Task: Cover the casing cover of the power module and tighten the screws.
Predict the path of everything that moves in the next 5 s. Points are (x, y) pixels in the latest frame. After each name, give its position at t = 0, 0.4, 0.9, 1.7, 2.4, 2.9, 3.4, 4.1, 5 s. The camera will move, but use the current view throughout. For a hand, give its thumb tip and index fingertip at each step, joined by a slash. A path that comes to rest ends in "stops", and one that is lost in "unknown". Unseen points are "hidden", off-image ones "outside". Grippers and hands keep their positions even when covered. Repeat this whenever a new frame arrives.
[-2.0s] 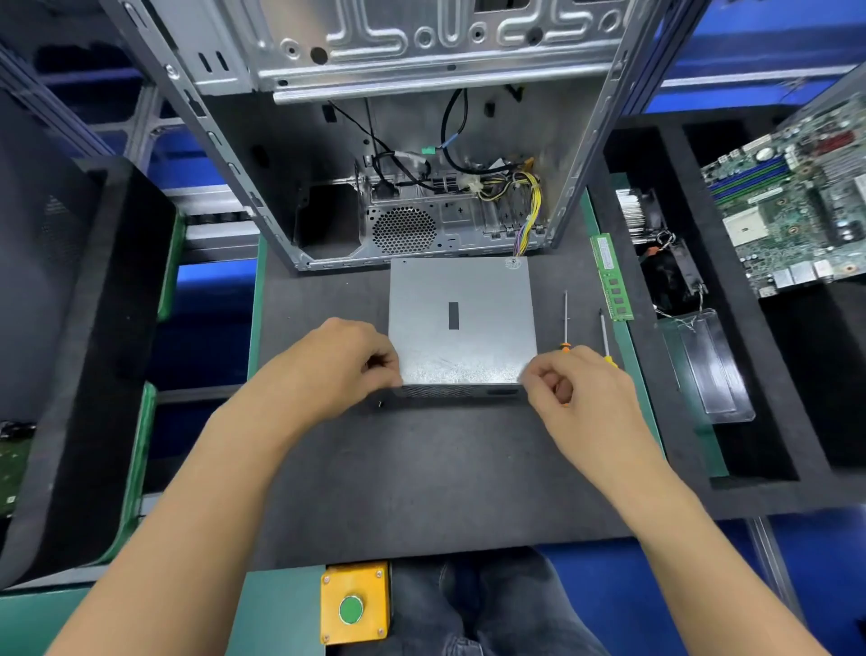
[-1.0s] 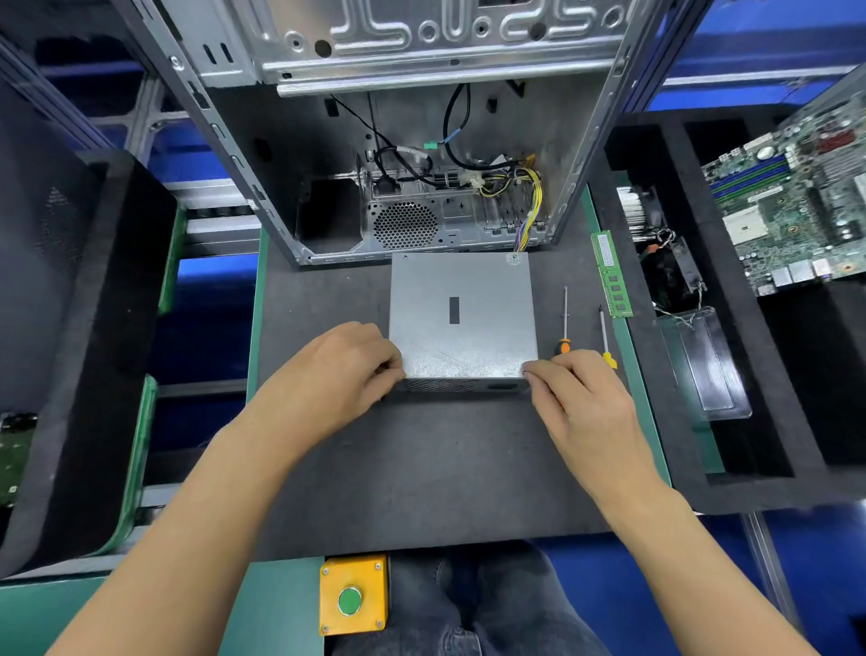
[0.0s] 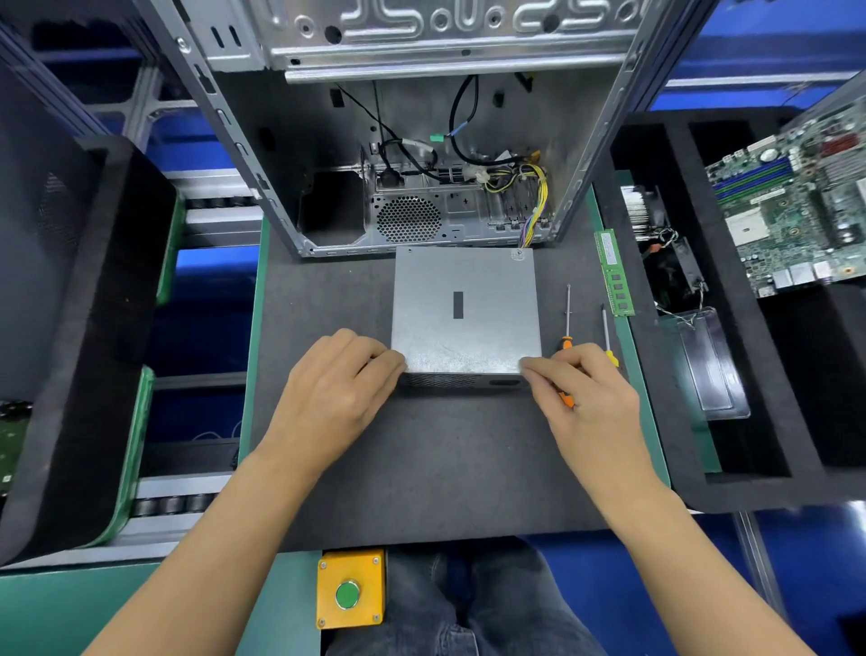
left hand: (388, 353)/(386, 357) (391, 353)/(390, 353) (393, 362)/(392, 357) (387, 373)/(386, 359) (362, 389)/(360, 381) (352, 383)/(356, 380) (362, 272)/(378, 265) (405, 236)/(420, 239) (384, 236)/(397, 240)
right hand: (537, 369)/(533, 361) (534, 373)/(529, 364) (531, 375)/(526, 365) (535, 369)/(534, 350) (380, 413)/(391, 389) (375, 422)/(371, 423) (539, 242)/(529, 242) (529, 244)/(520, 250) (406, 238)/(408, 240)

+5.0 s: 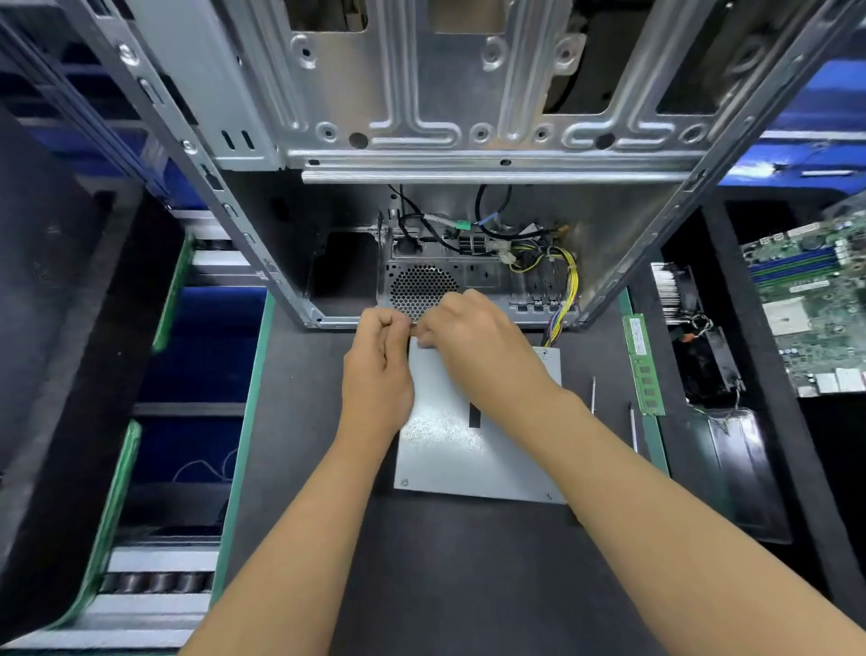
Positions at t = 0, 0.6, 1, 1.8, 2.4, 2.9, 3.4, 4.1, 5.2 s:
left hand: (398, 322)/(412, 328) (396, 323)/(409, 332) (397, 324)/(409, 331) (399, 326)/(411, 332) (390, 318)/(399, 311) (447, 295)/(429, 275) (571, 511)/(540, 337) (533, 513)/(540, 337) (535, 519)/(545, 342)
right hand: (422, 329)/(424, 327) (444, 324)/(439, 325) (429, 329)/(425, 332) (422, 340)/(424, 335) (423, 308)/(408, 298) (457, 300)/(445, 293) (550, 345)/(546, 341) (545, 341)/(542, 341) (654, 507)/(613, 465)

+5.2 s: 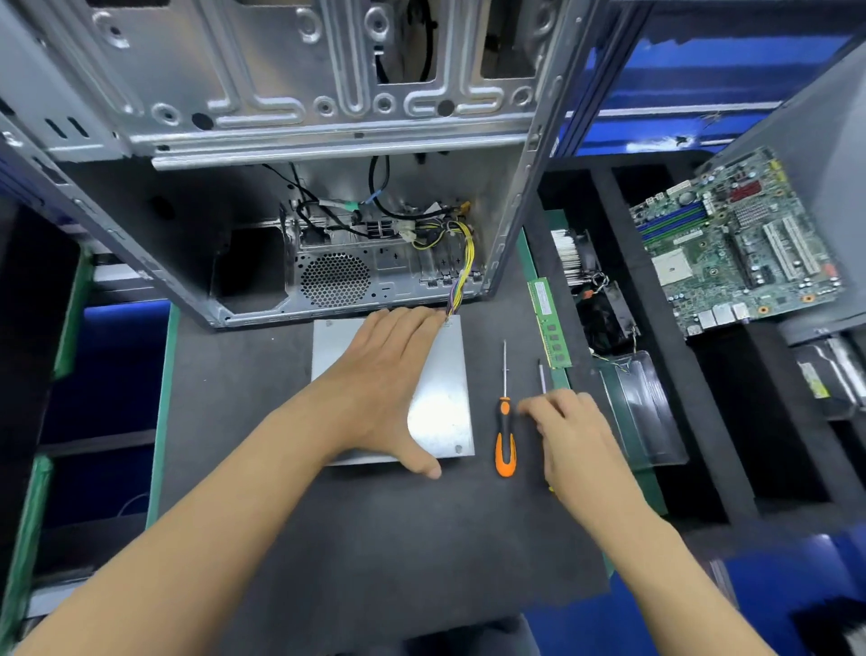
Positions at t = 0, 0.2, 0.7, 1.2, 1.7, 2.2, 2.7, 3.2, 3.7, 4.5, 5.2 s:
orange-handled screwdriver: (505, 415) (502, 417) (586, 380) (544, 284) (522, 274) (499, 250) (469, 247) (446, 292) (449, 277) (462, 257) (439, 295)
right hand: (565, 450)/(526, 417) (540, 457)/(499, 421) (569, 380)/(569, 364) (534, 283)/(536, 279) (503, 282)/(512, 276) (468, 262)/(504, 218) (457, 248)/(465, 229) (433, 254)/(454, 241) (432, 251)/(454, 239) (455, 267)/(461, 244) (439, 247)/(453, 249)

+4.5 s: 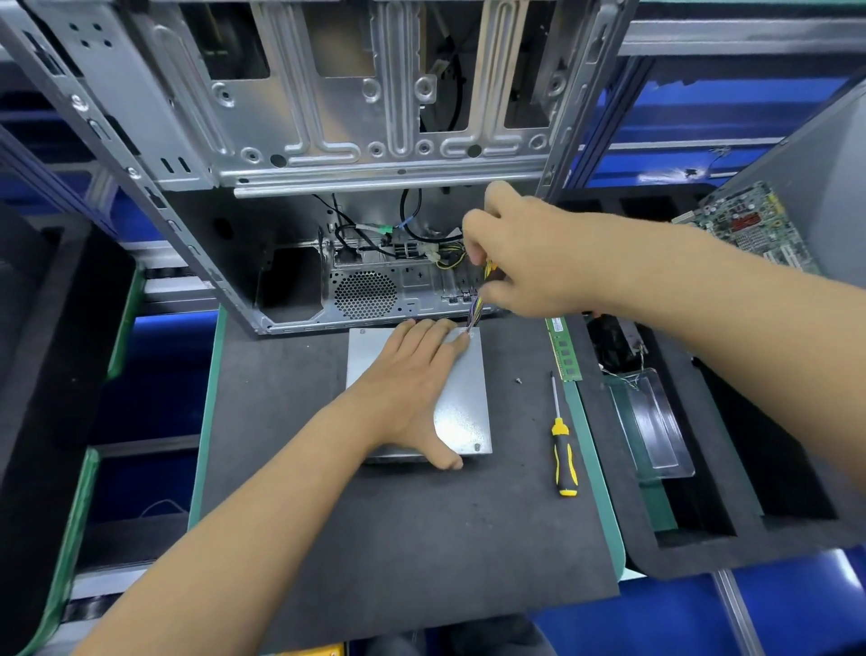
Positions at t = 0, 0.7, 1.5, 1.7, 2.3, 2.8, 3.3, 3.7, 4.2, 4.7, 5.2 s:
orange-handled screwdriver: (487, 272) (470, 302) (478, 272) (478, 295) (484, 288) (481, 279) (477, 273) (476, 252) (400, 295) (392, 297) (353, 292)
left hand: (461, 463)/(464, 327) (461, 463)/(462, 328) (463, 462)/(462, 327) (464, 463)/(461, 329) (485, 450)/(452, 317) (342, 356)/(349, 342) (342, 359)/(349, 346) (342, 356)/(349, 343) stops
right hand: (478, 282)/(483, 263) (465, 264)/(476, 266) (453, 266)/(483, 256) (458, 263)/(487, 263) (480, 283)/(478, 282) (466, 286)/(471, 268) (442, 293)/(472, 278) (467, 211)/(494, 228) (388, 255)/(414, 274) (377, 261)/(401, 275) (336, 282)/(346, 277)

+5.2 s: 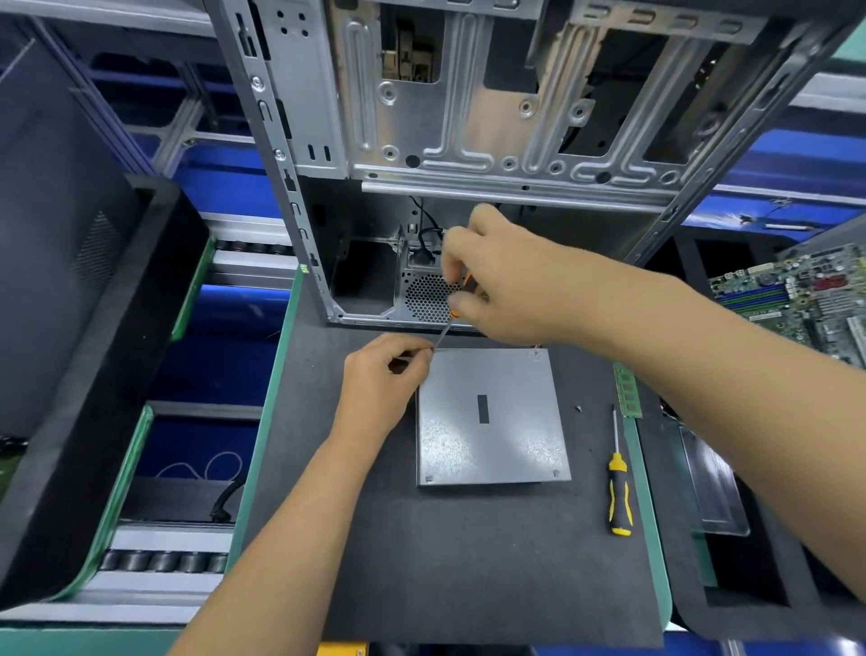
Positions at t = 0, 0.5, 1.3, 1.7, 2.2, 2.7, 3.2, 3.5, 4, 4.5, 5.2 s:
orange-handled screwdriver: (460, 300) (444, 328) (444, 330) (444, 314) (442, 331) (455, 314) (446, 327) (437, 336) (442, 333) (437, 340) (451, 303)
left hand: (422, 355)/(431, 347) (422, 356)/(433, 344) (423, 354)/(431, 342) (424, 353)/(431, 344) (422, 353)/(431, 342) (421, 355)/(429, 343) (419, 356)/(429, 344) (420, 355)/(429, 343) (422, 354)/(431, 342) (421, 355)/(430, 344) (403, 358)/(407, 331)
right hand: (446, 288)/(455, 284) (423, 294)/(439, 291) (436, 299)/(446, 280) (434, 295)/(453, 274) (428, 296)/(445, 282) (445, 284)/(441, 273) (419, 302)/(452, 285) (427, 302)/(439, 281) (435, 303)/(437, 286) (431, 308)/(445, 283) (430, 296)/(447, 284)

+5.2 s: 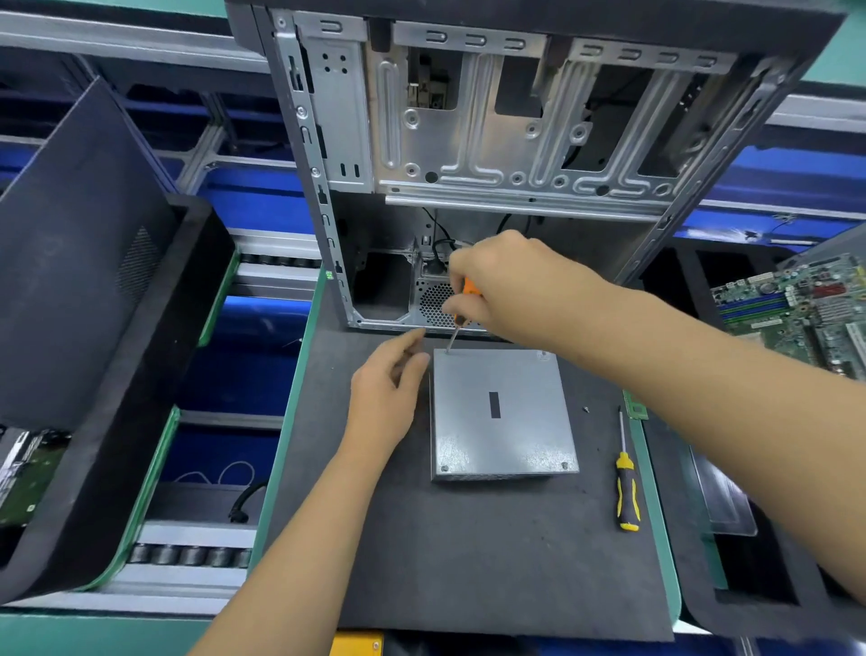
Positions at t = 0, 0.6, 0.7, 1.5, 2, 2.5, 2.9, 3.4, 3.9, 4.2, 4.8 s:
orange-handled screwdriver: (465, 303) (536, 382) (536, 387) (534, 403) (528, 410) (519, 411) (518, 411) (518, 401) (511, 417) (506, 416) (480, 424)
small silver screw: (445, 468) hidden hidden hidden (430, 439) (424, 434) (426, 434) (437, 450) (455, 476) (448, 476) (448, 474)
left hand: (419, 357)/(423, 333) (437, 466)/(443, 458) (436, 464)/(444, 457) (411, 441)/(420, 434) (420, 444)/(431, 435) (414, 441)/(419, 426) (417, 441)/(415, 424) (433, 453)/(423, 428) (448, 485)/(445, 443) (443, 477)/(446, 444) (447, 473)/(449, 452)
right hand: (447, 296)/(462, 286) (544, 358)/(557, 367) (543, 364)/(557, 374) (550, 375)/(561, 391) (541, 383)/(553, 399) (525, 376)/(546, 403) (518, 385)/(541, 404) (528, 378)/(534, 377) (509, 397)/(521, 394) (502, 396)/(517, 391) (443, 434)/(478, 410)

